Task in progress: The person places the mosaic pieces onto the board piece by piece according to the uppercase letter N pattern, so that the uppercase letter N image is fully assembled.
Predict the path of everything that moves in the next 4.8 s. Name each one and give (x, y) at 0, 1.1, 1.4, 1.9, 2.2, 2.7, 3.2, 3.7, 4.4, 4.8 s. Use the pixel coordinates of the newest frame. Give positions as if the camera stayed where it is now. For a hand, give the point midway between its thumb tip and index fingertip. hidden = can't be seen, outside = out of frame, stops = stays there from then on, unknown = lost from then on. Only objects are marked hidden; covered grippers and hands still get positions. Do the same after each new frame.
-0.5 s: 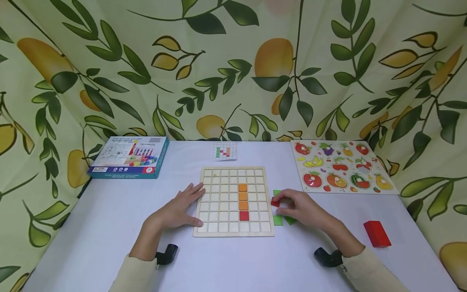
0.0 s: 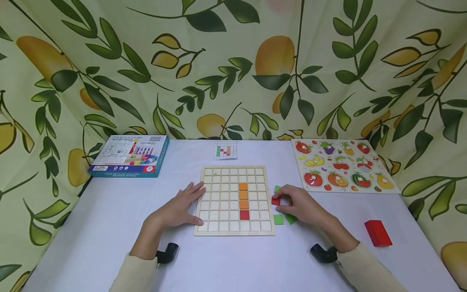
red square tile: (276, 201) (276, 201) (278, 197) (274, 195) (265, 197) (252, 195) (237, 197) (234, 203) stops
right hand: (277, 206) (277, 204) (279, 200) (274, 198) (266, 200) (251, 198) (237, 200) (234, 207) stops

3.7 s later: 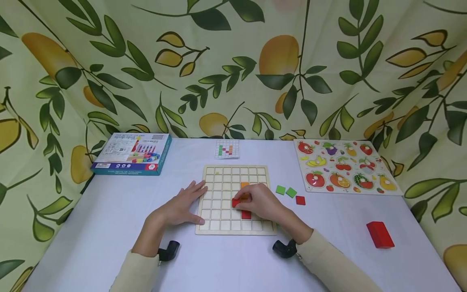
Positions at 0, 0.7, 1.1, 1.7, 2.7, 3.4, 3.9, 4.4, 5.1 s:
right hand: (236, 207) (236, 208) (236, 207) (236, 208) (235, 208) (269, 202) (290, 204) (299, 207) (302, 206)

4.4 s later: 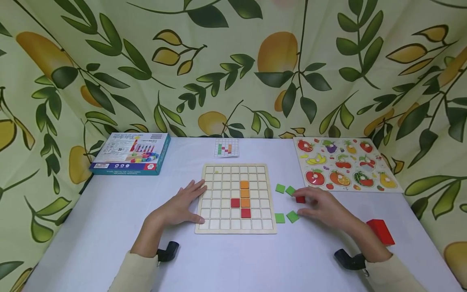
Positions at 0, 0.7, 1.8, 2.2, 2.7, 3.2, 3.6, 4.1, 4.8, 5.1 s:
red square tile: (300, 199) (301, 202) (302, 200) (295, 194) (280, 189) (261, 188) (248, 192) (233, 191) (227, 193) (226, 194)
right hand: (299, 206) (301, 204) (301, 204) (296, 196) (283, 191) (263, 191) (248, 195) (233, 194) (227, 196) (226, 197)

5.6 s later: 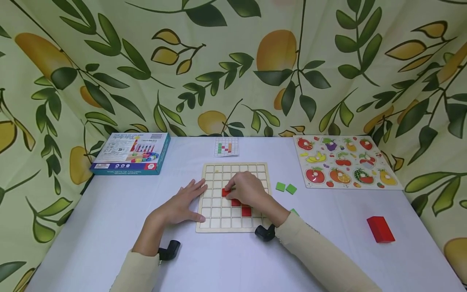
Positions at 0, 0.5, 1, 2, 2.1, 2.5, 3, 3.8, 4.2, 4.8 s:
green square tile: (280, 187) (280, 187) (280, 187) (280, 187) (280, 187) (281, 186) (280, 188) (280, 189) (279, 183) (271, 180)
right hand: (227, 197) (227, 197) (229, 193) (273, 185) (276, 186) (281, 190) (279, 190) (278, 190) (279, 184) (271, 181)

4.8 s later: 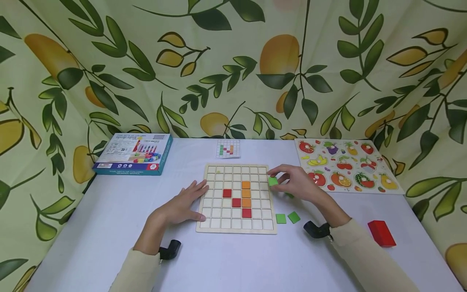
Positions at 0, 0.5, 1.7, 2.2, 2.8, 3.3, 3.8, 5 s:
green square tile: (273, 182) (262, 179) (221, 185) stops
right hand: (272, 183) (262, 182) (222, 186) (219, 188) (219, 188) (219, 188) (219, 188) (275, 185)

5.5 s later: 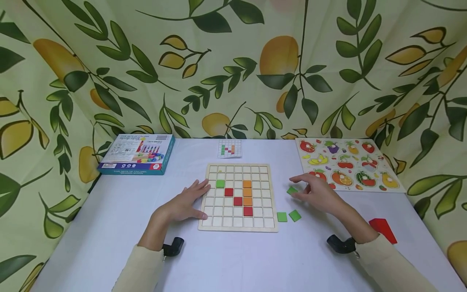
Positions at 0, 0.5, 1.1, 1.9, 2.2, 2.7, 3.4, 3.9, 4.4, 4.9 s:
green square tile: (292, 191) (292, 191) (292, 192) (288, 191) (285, 189) (263, 185) (232, 185) (222, 189) (220, 192) (219, 192)
right hand: (295, 189) (294, 193) (294, 194) (291, 193) (288, 191) (265, 187) (232, 188) (222, 192) (220, 195) (220, 196)

